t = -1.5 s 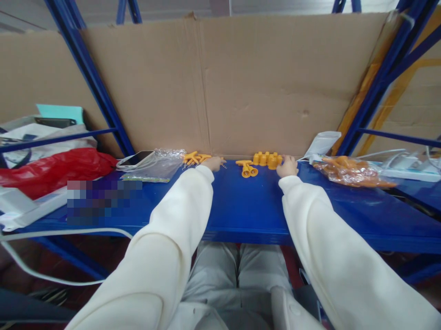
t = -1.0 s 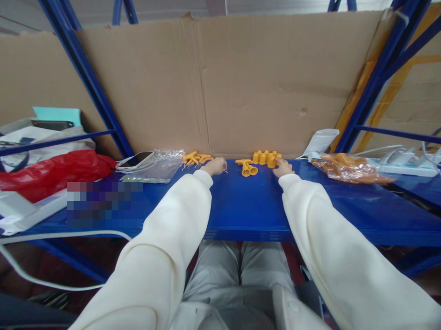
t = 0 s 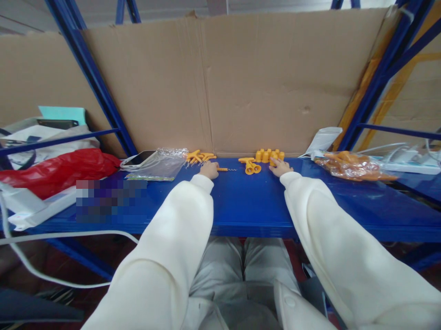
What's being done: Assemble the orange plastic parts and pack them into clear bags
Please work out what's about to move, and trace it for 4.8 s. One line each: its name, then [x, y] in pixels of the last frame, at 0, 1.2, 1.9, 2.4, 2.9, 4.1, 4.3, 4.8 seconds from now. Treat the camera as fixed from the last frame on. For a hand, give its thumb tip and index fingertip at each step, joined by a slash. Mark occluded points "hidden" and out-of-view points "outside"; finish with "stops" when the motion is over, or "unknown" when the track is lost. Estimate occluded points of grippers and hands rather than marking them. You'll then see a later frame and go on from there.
orange T-handle corkscrew: [222, 170] [230, 162] [232, 162] [233, 163] stops
orange plastic sleeve: [274, 162] [269, 167] [260, 161] [258, 160] [253, 160] stops
left hand: [215, 172]/[218, 168] [226, 167]/[229, 159] [227, 167]/[229, 160] [227, 168]/[231, 160] [231, 169]/[234, 160] stops
right hand: [268, 166]/[267, 158] [269, 170]/[268, 165] [261, 165]/[255, 154] [257, 163]/[253, 153] [253, 164]/[250, 155] [251, 158]/[252, 159] stops

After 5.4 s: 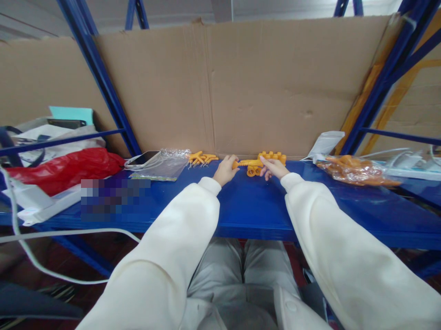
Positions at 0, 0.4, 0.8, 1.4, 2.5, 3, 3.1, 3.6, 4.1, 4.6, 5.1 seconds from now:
orange plastic sleeve: [254, 162] [254, 162] [253, 162] [253, 162] [252, 163] [251, 164] [249, 164] [241, 172] stops
right hand: [256, 154]/[256, 165] [255, 156]/[257, 165] [253, 159]/[256, 160] [253, 162]/[255, 161] [254, 157]/[255, 167] [256, 162]/[259, 167] [257, 166]/[258, 168] [258, 171]/[255, 168] [259, 172]/[253, 167] stops

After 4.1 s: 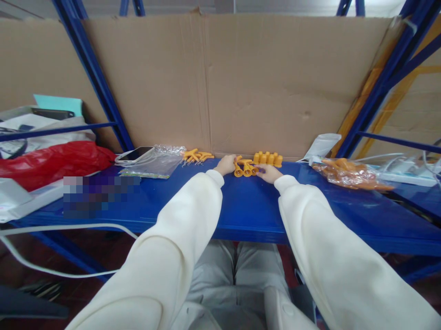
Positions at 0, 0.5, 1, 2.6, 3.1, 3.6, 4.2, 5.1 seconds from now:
orange T-handle corkscrew: hidden hidden hidden hidden hidden hidden [197, 150] [220, 162]
left hand: [233, 164]/[236, 163] [233, 168]/[236, 168] [229, 168]/[234, 166] [201, 164]/[204, 159] [199, 161]/[202, 161] unknown

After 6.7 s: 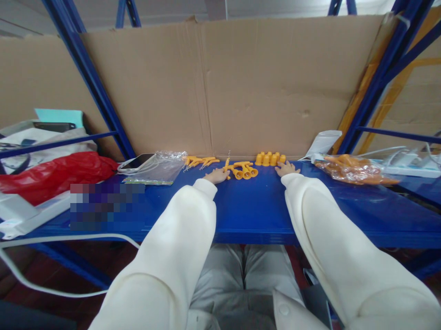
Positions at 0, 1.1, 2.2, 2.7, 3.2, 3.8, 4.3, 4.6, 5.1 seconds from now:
orange plastic sleeve: [282, 160] [265, 159] [256, 160] [254, 160] [254, 162] stops
left hand: [232, 171]/[228, 172] [229, 167]/[231, 160] [231, 164]/[233, 158] [232, 166]/[232, 161] [233, 168]/[233, 164] stops
right hand: [274, 166]/[274, 163] [268, 163]/[262, 155] [256, 165]/[252, 150] [255, 164]/[253, 155] [254, 165]/[254, 158] [254, 167]/[254, 160] stops

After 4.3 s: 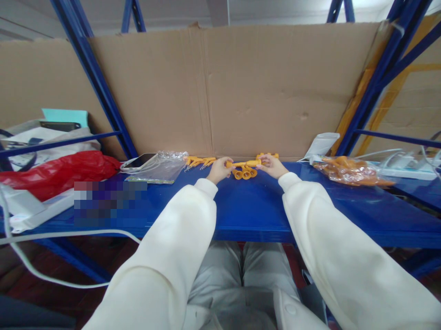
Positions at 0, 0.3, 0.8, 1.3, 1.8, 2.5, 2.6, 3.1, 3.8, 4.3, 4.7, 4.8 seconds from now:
right hand: [252, 166]/[257, 161] [254, 168]/[258, 161] [252, 165]/[256, 162] [251, 166]/[252, 162] [254, 154]/[257, 170] [252, 164]/[255, 166] [251, 162]/[255, 167] [253, 161]/[254, 163] [251, 158]/[259, 168] [252, 157]/[260, 167] [255, 156]/[258, 163] [256, 156]/[258, 163]

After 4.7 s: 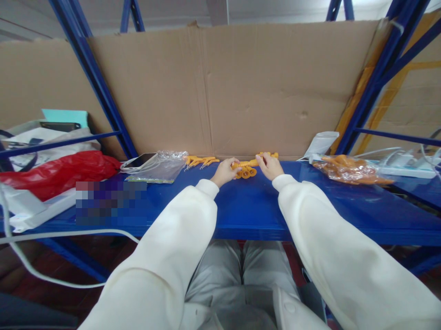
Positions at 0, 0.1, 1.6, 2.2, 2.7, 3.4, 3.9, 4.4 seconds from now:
orange T-handle corkscrew: [238, 164] [238, 164] [240, 162] [239, 163] [239, 163] [228, 164] [230, 162] [231, 161]
orange plastic sleeve: [255, 162] [255, 162] [256, 165] [256, 165] [256, 166] [239, 170] stops
left hand: [241, 169]/[240, 165] [242, 169]/[241, 165] [239, 165]/[243, 161] [240, 166]/[242, 163] [239, 166]/[242, 162] [226, 166]/[231, 159] [228, 165]/[235, 159] [228, 164]/[236, 159]
right hand: [254, 156]/[257, 162] [255, 156]/[258, 162] [254, 159]/[260, 167] [259, 158]/[261, 166] [256, 158]/[260, 169] [239, 175]/[244, 172] [237, 173]/[244, 175] [238, 167]/[246, 174]

